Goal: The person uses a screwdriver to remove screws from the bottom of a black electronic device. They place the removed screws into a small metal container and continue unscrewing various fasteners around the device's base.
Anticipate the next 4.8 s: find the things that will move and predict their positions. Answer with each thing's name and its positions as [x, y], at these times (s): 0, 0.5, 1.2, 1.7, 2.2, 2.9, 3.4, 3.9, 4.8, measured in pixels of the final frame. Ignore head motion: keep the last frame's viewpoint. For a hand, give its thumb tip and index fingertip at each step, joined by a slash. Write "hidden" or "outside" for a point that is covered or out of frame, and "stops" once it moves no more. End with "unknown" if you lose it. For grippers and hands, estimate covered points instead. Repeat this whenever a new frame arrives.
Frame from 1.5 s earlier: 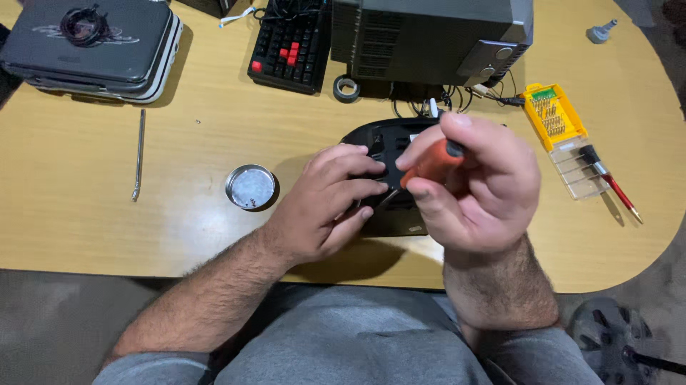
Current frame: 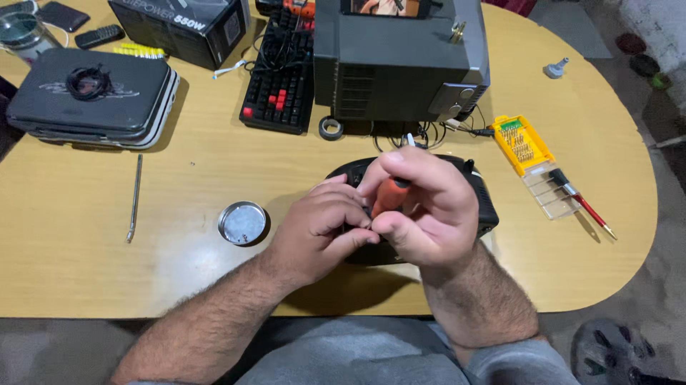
orange-handled screwdriver: [390, 197] [389, 199] [389, 199] [413, 206] [417, 298] [403, 312] [379, 318] [374, 316] [408, 310]
black portable radio: [413, 209] [411, 208] [410, 208] [393, 200] [406, 203] stops
left hand: [379, 240]/[368, 230] [374, 237]/[374, 234] [376, 237]/[364, 233] [358, 253]/[355, 226] [365, 246]/[360, 215] [367, 247]/[360, 223] [368, 239]/[360, 204] [370, 237]/[360, 206] [371, 245]/[361, 207]
right hand: [382, 227]/[388, 158] [391, 222]/[390, 170] [370, 226]/[377, 158] [394, 222]/[402, 165] [404, 318]/[421, 300] [410, 360]/[418, 334] [369, 354]/[384, 361] [360, 370]/[387, 360] [403, 339]/[410, 333]

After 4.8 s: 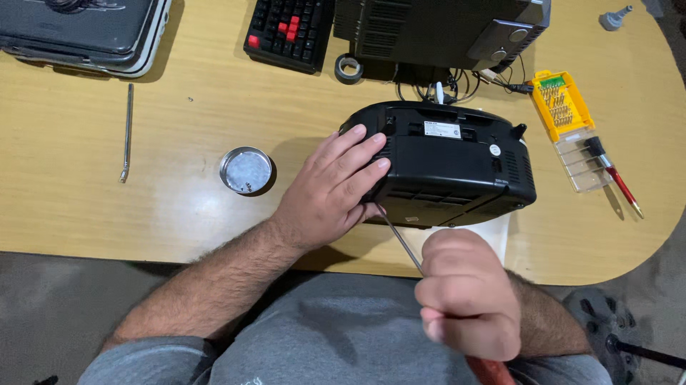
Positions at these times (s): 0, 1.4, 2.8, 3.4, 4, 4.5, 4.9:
orange-handled screwdriver: [431, 283] [482, 184] [413, 139] [418, 127] [435, 144] [428, 135] [417, 134]
black portable radio: [435, 165] [420, 162] [466, 167] [441, 169] [455, 168] [460, 167] [452, 168]
left hand: [390, 207]/[385, 164] [377, 207]/[362, 197] [384, 181]/[396, 176] [397, 190]/[376, 177] [396, 190]/[386, 184] [391, 180]/[399, 177] [392, 180]/[365, 172]
right hand: [424, 314]/[431, 307] [432, 171]/[451, 164] [375, 164]/[367, 147] [395, 160]/[437, 66] [419, 173]/[433, 95] [411, 167]/[427, 94] [393, 161]/[415, 92]

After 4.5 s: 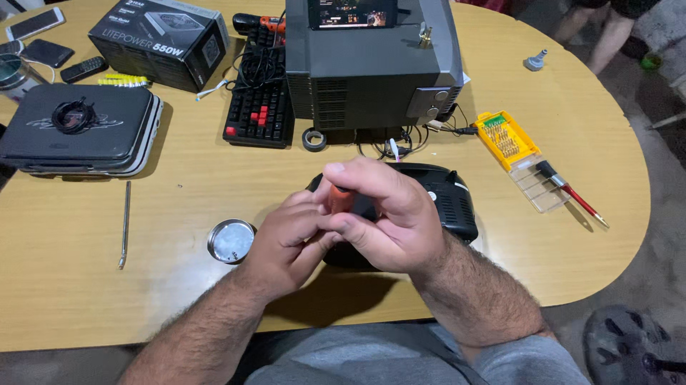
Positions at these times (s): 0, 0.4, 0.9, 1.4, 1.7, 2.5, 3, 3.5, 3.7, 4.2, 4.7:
orange-handled screwdriver: [341, 199] [334, 199] [337, 190] [340, 189] [343, 187] [362, 190] [353, 227] [352, 207] [366, 233] [410, 303] [387, 327]
left hand: [340, 234]/[349, 230] [346, 232]/[322, 230] [343, 228]/[331, 230] [343, 229]/[342, 227] [343, 229]/[335, 229] [337, 231]/[329, 219] [338, 258]/[324, 227] [341, 254]/[324, 223] [341, 255]/[325, 222] [345, 262]/[332, 220] [352, 262]/[332, 225]
right hand: [335, 224]/[332, 171] [323, 221]/[322, 171] [327, 214]/[321, 155] [332, 212]/[327, 154] [335, 214]/[333, 152] [342, 216]/[340, 161] [331, 249]/[326, 190] [336, 236]/[329, 186] [342, 252]/[339, 202] [396, 312]/[400, 297] [387, 366]/[392, 352]

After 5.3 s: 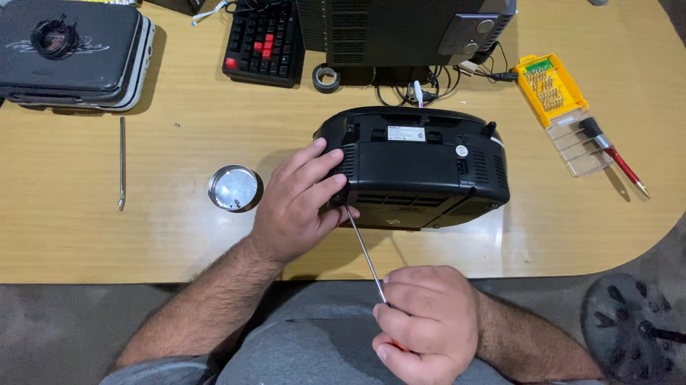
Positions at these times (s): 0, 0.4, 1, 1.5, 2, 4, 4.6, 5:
orange-handled screwdriver: [383, 297] [388, 297] [391, 297] [423, 299] [443, 291] [523, 210] [306, 154] [336, 119]
black portable radio: [412, 168] [412, 168] [411, 169] [410, 169] [410, 169] [402, 171] [370, 177] [396, 175]
small round metal container: [234, 187] [234, 187] [234, 187] [234, 187] [244, 185] [182, 175] stops
left hand: [361, 208]/[341, 180] [357, 195]/[347, 179] [353, 187]/[349, 181] [267, 162]/[266, 157] [229, 194]/[231, 188] [345, 245]/[333, 132] [329, 232]/[325, 135] [327, 195]/[338, 173]
right hand: [378, 341]/[378, 317] [382, 346]/[383, 317] [387, 349]/[390, 325] [440, 357]/[427, 323] [510, 336]/[488, 332] [597, 244]/[571, 199] [300, 169]/[297, 74] [320, 137]/[325, 70]

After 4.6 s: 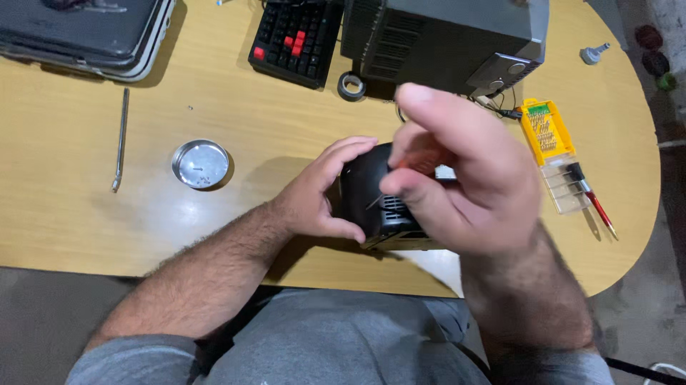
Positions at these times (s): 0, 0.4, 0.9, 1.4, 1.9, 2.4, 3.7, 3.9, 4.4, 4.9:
orange-handled screwdriver: [405, 171] [442, 142] [436, 154] [432, 165] [431, 153] [452, 153] [444, 159] [444, 162] [443, 164] [459, 167]
black portable radio: [418, 195] [459, 200] [485, 198] [486, 198] [486, 200] [497, 207] [483, 190] [486, 192] [478, 192] [489, 191]
left hand: [363, 242]/[372, 146] [380, 208]/[389, 187] [391, 202]/[387, 208] [385, 204]/[365, 204] [390, 201]/[370, 187] [392, 191]/[392, 195] [425, 197]/[420, 166] [435, 196]/[425, 161] [416, 192]/[410, 181] [425, 192]/[430, 198]
right hand: [392, 184]/[417, 93] [424, 157]/[440, 93] [431, 163]/[442, 136] [454, 152]/[439, 149] [449, 139]/[438, 126] [441, 176]/[441, 130] [449, 162]/[449, 128] [471, 146]/[448, 115] [451, 179]/[449, 131] [458, 176]/[467, 140]

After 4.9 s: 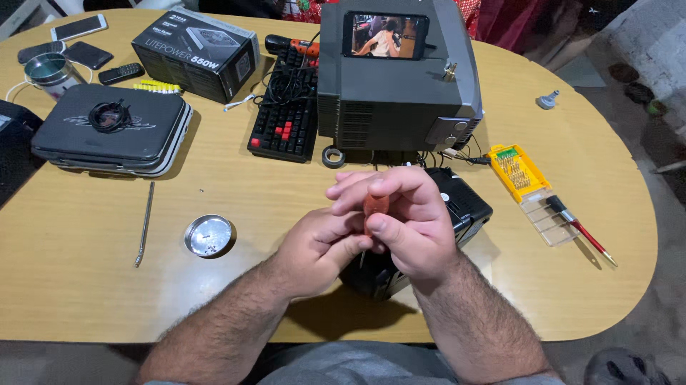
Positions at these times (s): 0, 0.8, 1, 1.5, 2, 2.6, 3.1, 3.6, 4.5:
orange-handled screwdriver: [374, 214] [382, 226] [375, 219] [376, 224] [381, 228] [380, 226] [380, 223] [375, 223] [378, 210]
left hand: [374, 238]/[380, 242] [382, 250]/[380, 251] [376, 242]/[382, 252] [375, 249]/[373, 251] [384, 255]/[371, 249] [379, 250]/[374, 249] [373, 249]/[370, 255] [377, 250]/[368, 243] [376, 239]/[372, 235]
right hand: [375, 220]/[375, 194] [394, 223]/[376, 199] [388, 216]/[374, 188] [385, 248]/[373, 199] [384, 248]/[377, 205] [394, 249]/[378, 194] [401, 217]/[381, 198] [385, 242]/[377, 190] [377, 224]/[375, 180]

